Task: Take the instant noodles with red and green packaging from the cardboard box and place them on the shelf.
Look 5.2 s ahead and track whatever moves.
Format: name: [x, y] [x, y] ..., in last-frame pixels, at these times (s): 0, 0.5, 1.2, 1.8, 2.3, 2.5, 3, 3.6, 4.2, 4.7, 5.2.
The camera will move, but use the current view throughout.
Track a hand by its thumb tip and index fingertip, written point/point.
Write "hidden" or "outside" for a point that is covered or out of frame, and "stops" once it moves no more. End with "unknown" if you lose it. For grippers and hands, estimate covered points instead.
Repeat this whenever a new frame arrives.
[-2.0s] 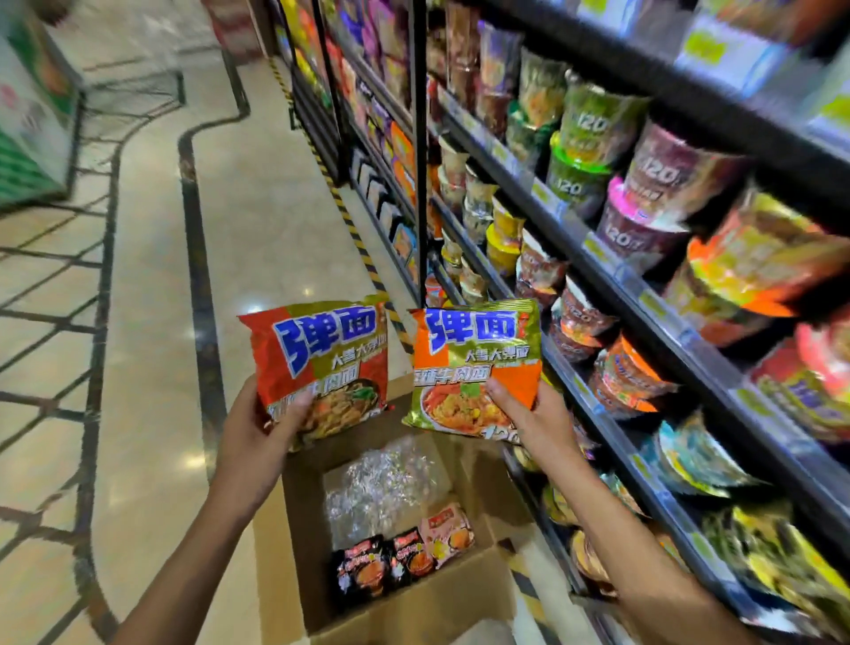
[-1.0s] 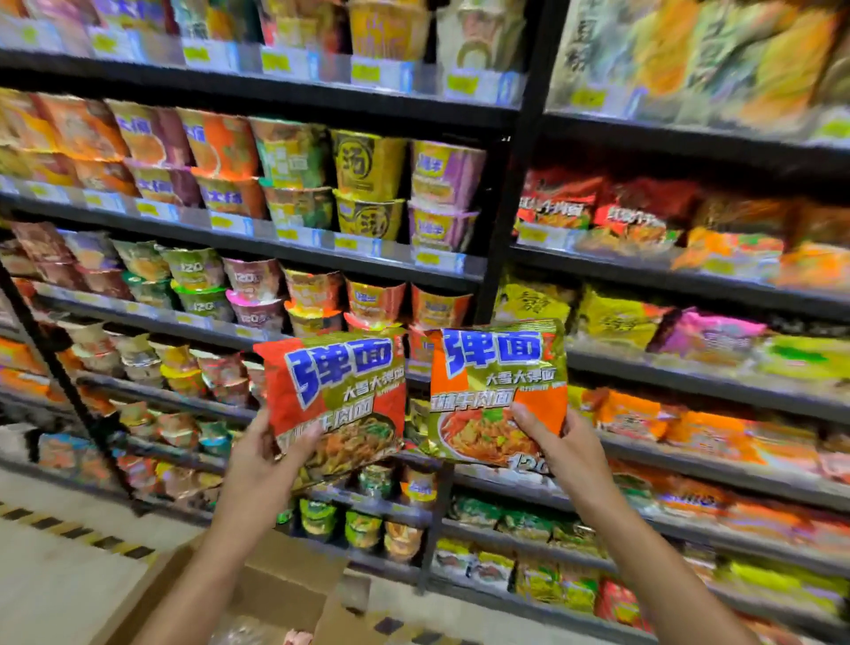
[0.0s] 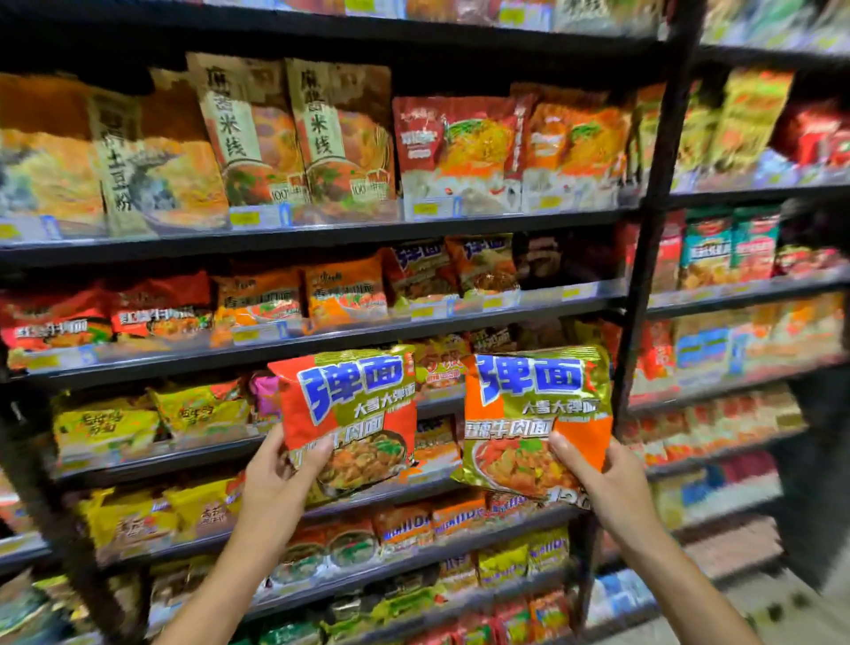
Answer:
red and green noodle packet: [351, 420] [413, 343] [417, 277] [400, 291] [402, 288] [400, 287] [395, 292] stops
orange and green noodle packet: [535, 422] [554, 337] [547, 274] [541, 260] [533, 253] [510, 261] [509, 265] [499, 267] [503, 264] [503, 264] hidden
left hand: [331, 444]/[325, 418] [411, 338]/[405, 318] [438, 270]/[423, 250] [429, 286]/[419, 271] [450, 290]/[448, 272] [473, 291]/[468, 273] [486, 295]/[492, 268] [459, 300]/[447, 277] [452, 311]/[442, 291] [446, 320]/[429, 298] [215, 532]/[174, 520]
right hand: [554, 444]/[553, 440] [569, 350]/[567, 346] [557, 286]/[555, 284] [549, 270]/[548, 265] [537, 266]/[543, 252] [519, 268]/[515, 256] [515, 270]/[524, 289] [503, 283]/[532, 286] [500, 304]/[482, 289] [484, 314]/[470, 295] [295, 458]/[266, 437]

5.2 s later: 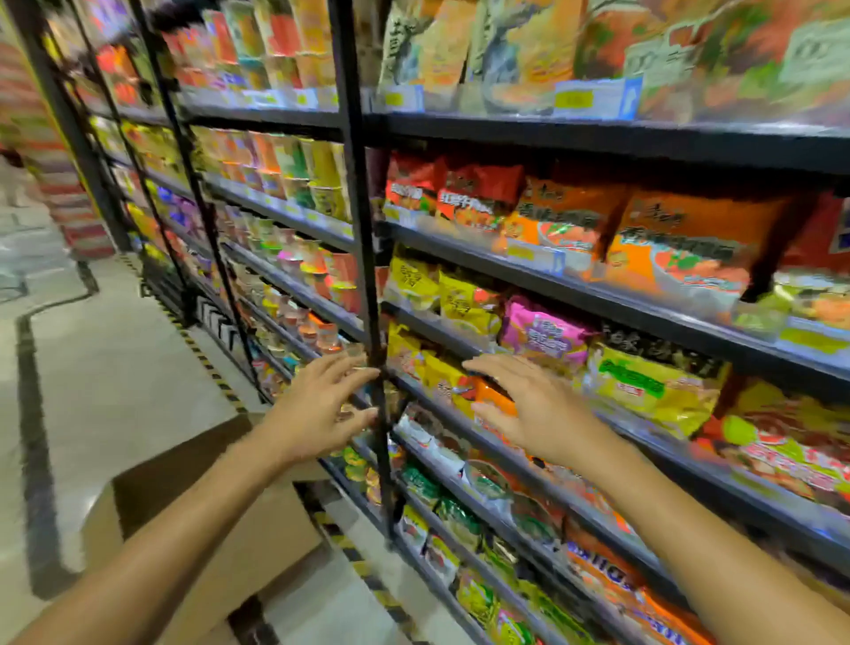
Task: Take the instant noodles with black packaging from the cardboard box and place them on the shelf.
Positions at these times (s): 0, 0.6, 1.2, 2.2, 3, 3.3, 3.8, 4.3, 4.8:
black noodle packet: hidden hidden [197, 569] [197, 569] [204, 583] [203, 567] [182, 536] [174, 540] [169, 502]
black noodle packet: hidden hidden hidden hidden hidden hidden [209, 568] [203, 580] [207, 518]
left hand: [378, 409]/[377, 375] [119, 468]/[115, 446] [132, 430]/[128, 423] [165, 517]/[160, 522] [199, 577]/[169, 594] [200, 561]/[186, 570] [179, 540]/[168, 535] [173, 544]/[161, 539] [168, 506]/[155, 501]
right hand: [474, 404]/[467, 363] [244, 427]/[243, 403] [208, 398]/[204, 393] [221, 480]/[222, 477] [235, 544]/[230, 543] [236, 544]/[232, 543] [209, 567]/[224, 558] [193, 585]/[210, 580] [209, 520]/[211, 518]

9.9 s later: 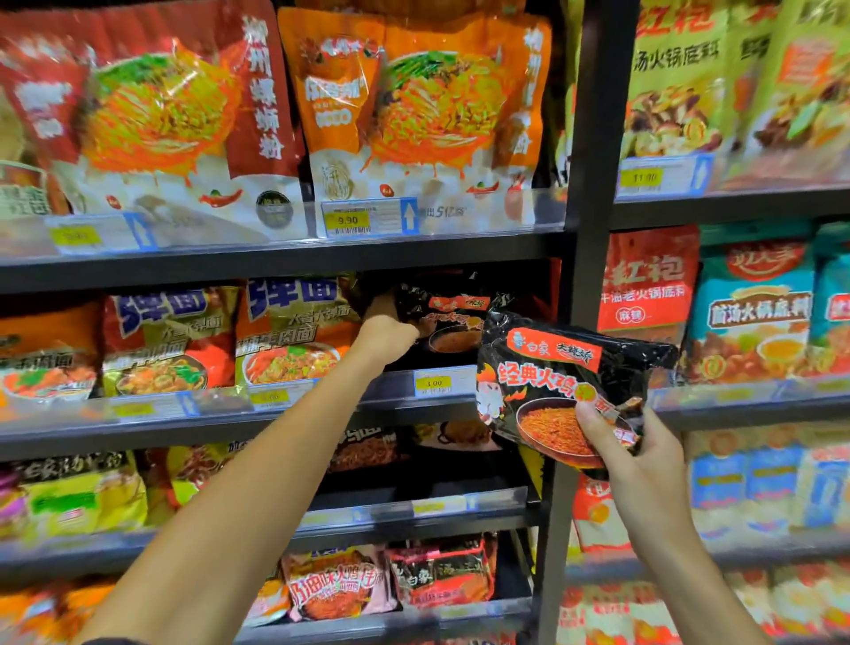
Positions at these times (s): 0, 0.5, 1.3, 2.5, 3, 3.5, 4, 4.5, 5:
black noodle packet: [449, 321] [444, 316] hidden hidden hidden hidden hidden [420, 290] [420, 290]
black noodle packet: [568, 392] [559, 400] [487, 332] [427, 321] [427, 315] [424, 316] [425, 319] [428, 338] [423, 341]
left hand: [429, 326]/[402, 319] [423, 307]/[397, 256] [401, 339]/[402, 334] [440, 375]/[437, 341] [454, 374]/[436, 340] [446, 366]/[424, 336] [437, 367]/[422, 330] [436, 365]/[425, 333] [428, 371]/[420, 334]
right hand: [585, 413]/[586, 402] [578, 420]/[574, 410] [502, 343]/[507, 330] [451, 337]/[485, 340] [450, 337]/[474, 354] [452, 340]/[474, 361] [444, 345]/[471, 341] [440, 344]/[466, 350] [435, 339]/[474, 349]

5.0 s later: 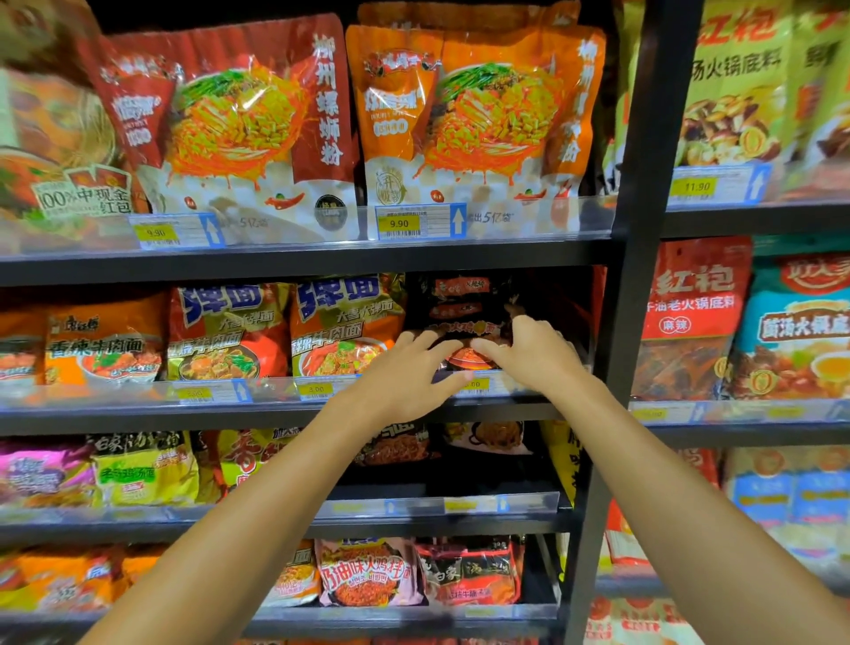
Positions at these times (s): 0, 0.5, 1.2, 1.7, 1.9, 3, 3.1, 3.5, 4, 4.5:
left hand: [468, 370]/[459, 334] [305, 399]/[318, 358] outside unknown
right hand: [474, 340]/[513, 351] [380, 377]/[375, 336] outside outside outside outside outside outside outside outside

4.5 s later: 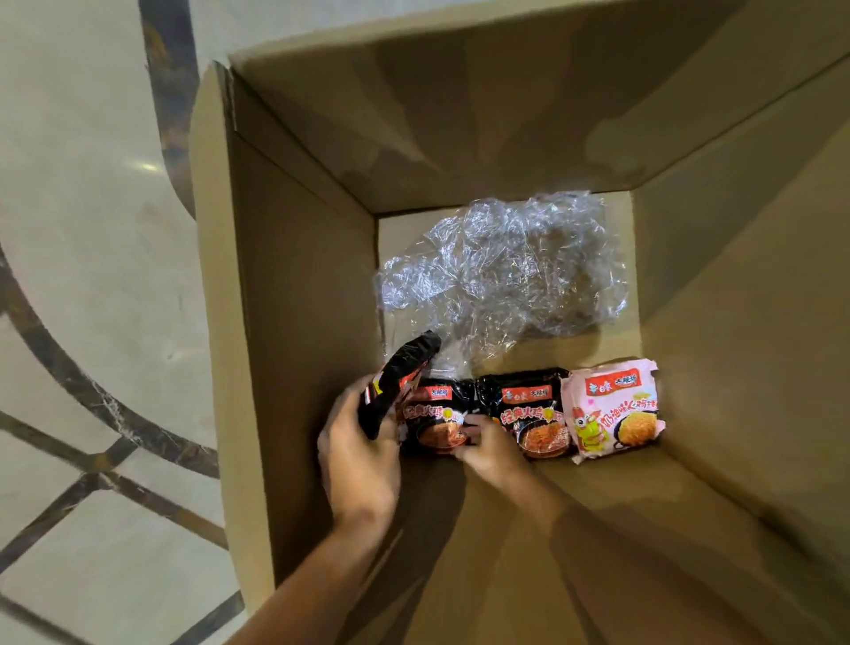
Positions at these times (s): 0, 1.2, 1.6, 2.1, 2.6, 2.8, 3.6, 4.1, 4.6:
black noodle packet: [398, 382] [419, 393] hidden hidden hidden hidden hidden hidden hidden
black noodle packet: [440, 415] [556, 397] hidden hidden hidden hidden hidden hidden hidden
left hand: [391, 416]/[383, 380] [409, 435]/[360, 374] unknown
right hand: [455, 455]/[465, 421] [552, 427]/[575, 403] unknown

